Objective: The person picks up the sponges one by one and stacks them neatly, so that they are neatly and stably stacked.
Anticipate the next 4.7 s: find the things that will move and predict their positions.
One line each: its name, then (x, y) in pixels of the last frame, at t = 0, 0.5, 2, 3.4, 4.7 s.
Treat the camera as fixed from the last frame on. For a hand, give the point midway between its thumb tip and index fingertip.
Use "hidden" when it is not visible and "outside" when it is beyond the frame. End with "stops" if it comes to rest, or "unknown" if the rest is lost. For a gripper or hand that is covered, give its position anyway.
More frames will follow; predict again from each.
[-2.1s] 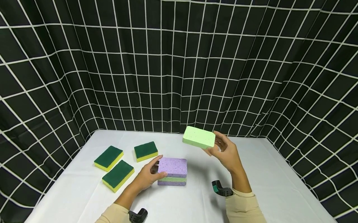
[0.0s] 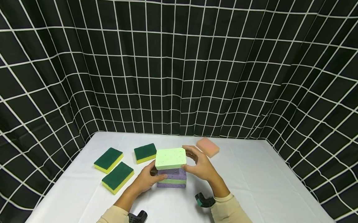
right hand: (186, 157) (185, 159) (187, 164) (192, 153) (223, 131)

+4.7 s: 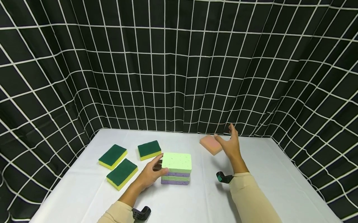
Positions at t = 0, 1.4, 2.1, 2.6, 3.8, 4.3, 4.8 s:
peach orange sponge: (211, 144) (211, 144) (220, 144) (219, 141) (208, 134) (199, 137) (187, 145)
right hand: (227, 129) (223, 149) (232, 146) (232, 143) (223, 138) (215, 140) (203, 146)

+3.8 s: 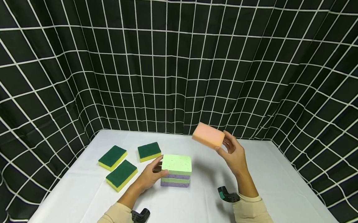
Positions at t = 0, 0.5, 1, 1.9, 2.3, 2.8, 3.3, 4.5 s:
peach orange sponge: (209, 136) (199, 139) (187, 146) (178, 157) (177, 158) stops
left hand: (169, 163) (169, 163) (169, 163) (170, 163) (169, 163) (169, 163) (170, 163) (160, 153)
right hand: (223, 140) (215, 142) (203, 147) (193, 156) (193, 157) stops

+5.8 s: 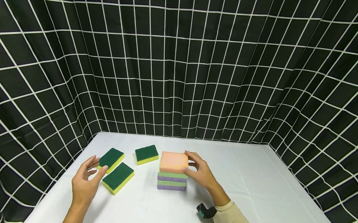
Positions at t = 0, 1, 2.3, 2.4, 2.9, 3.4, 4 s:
green and yellow scouring sponge: (119, 178) (119, 178) (118, 176) (117, 175) (116, 169) (115, 161) (122, 150)
left hand: (104, 162) (111, 172) (115, 180) (114, 179) (112, 172) (108, 165) (114, 154)

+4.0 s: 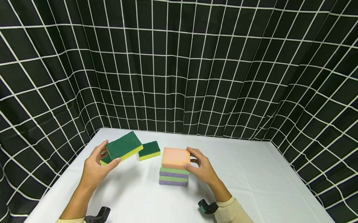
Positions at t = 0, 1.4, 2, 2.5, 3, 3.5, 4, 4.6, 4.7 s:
green and yellow scouring sponge: (124, 147) (163, 142) (173, 148) (175, 152) stops
left hand: (117, 150) (155, 141) (166, 145) (169, 148) stops
right hand: (189, 157) (189, 156) (189, 156) (188, 157) (189, 156) (190, 155) (190, 155) (195, 148) (195, 146)

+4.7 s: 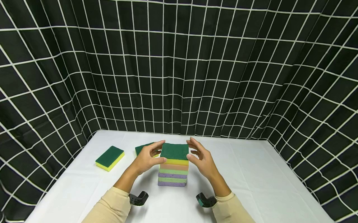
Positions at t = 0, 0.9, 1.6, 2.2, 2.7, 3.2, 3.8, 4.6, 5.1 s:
left hand: (169, 150) (167, 149) (127, 132) (92, 129) (89, 139) (98, 149) (104, 158) (105, 163) (104, 162)
right hand: (193, 146) (185, 150) stops

